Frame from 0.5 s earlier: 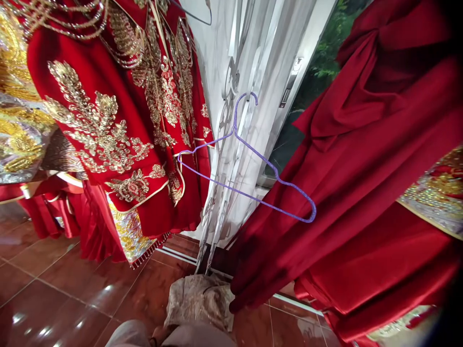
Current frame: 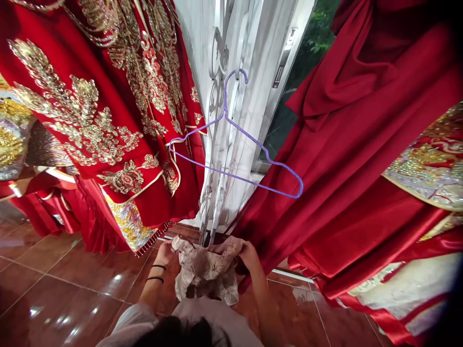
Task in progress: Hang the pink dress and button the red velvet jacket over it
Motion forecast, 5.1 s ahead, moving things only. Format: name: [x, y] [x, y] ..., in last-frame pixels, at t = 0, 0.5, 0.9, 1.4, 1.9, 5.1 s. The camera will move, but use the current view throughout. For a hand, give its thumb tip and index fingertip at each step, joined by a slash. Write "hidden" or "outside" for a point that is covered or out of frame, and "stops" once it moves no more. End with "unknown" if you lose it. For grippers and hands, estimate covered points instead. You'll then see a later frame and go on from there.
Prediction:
pink floral dress: hidden [228, 256] [216, 234] [206, 215] [206, 206] [213, 186]

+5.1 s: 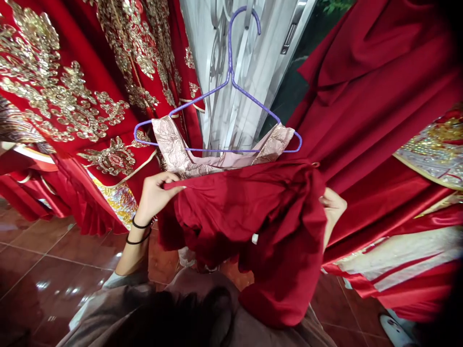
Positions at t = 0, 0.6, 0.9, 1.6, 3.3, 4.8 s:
red velvet jacket: [250, 217] [192, 219] [190, 222] [81, 216] [170, 185] [160, 176]
left hand: [181, 186]/[178, 186] [187, 186]/[198, 177] [175, 198]/[176, 193] [13, 200]/[1, 189] [185, 111]/[174, 99] [195, 124]/[185, 117]
right hand: [300, 190]/[301, 190] [191, 205]/[197, 181] [190, 191]/[185, 183] [101, 142]/[95, 153] [185, 87]/[182, 90] unknown

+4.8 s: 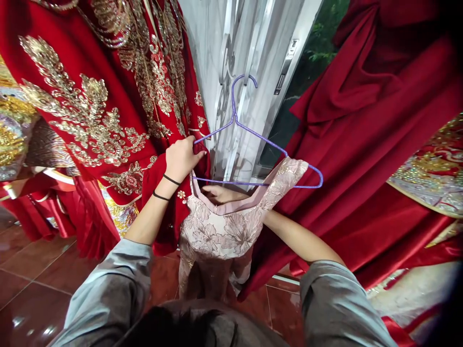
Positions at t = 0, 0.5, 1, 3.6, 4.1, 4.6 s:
red velvet jacket: [168, 198] [170, 191] [223, 173] [226, 179] [229, 179] [233, 185]
purple wire hanger: [235, 132] [233, 131] [233, 129] [233, 119] stops

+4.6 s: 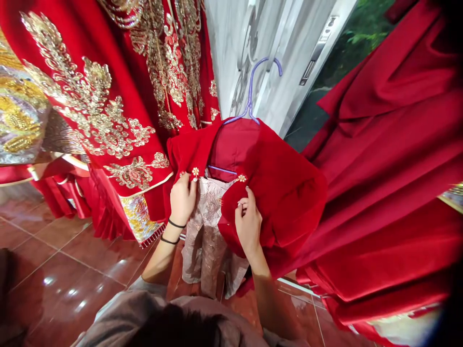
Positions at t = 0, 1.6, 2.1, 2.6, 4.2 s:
left hand: [197, 178]/[198, 183] [186, 182]/[213, 182] [202, 185]/[200, 192] [198, 170]/[198, 174] [198, 164]/[166, 145]
right hand: [240, 204]/[243, 187] [203, 223]/[200, 200] [264, 245]/[254, 252] [245, 244]/[248, 259] [261, 173]/[310, 158]

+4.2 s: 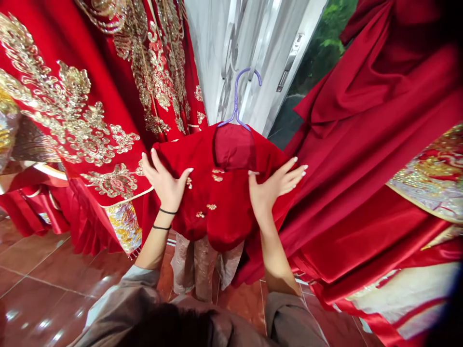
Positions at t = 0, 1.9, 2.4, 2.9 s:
pink floral dress: [204, 262] [204, 262] [219, 214] [220, 215]
left hand: [188, 168]/[155, 150] [177, 204]/[187, 207] [186, 210]/[185, 209] [157, 182]/[161, 172]

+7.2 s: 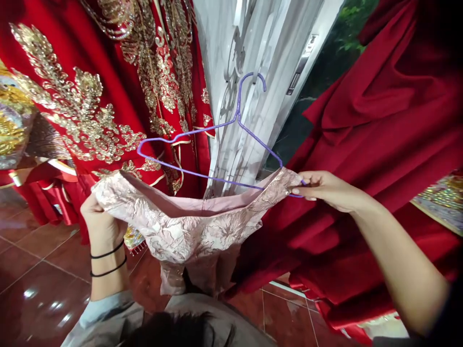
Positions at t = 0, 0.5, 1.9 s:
pink floral dress: [199, 236] [208, 225] [219, 218]
left hand: [131, 191]/[115, 184] [137, 166]/[132, 158] [180, 145]/[178, 143]
right hand: [294, 188]/[296, 190] [301, 173]/[302, 170] [295, 164]/[296, 162]

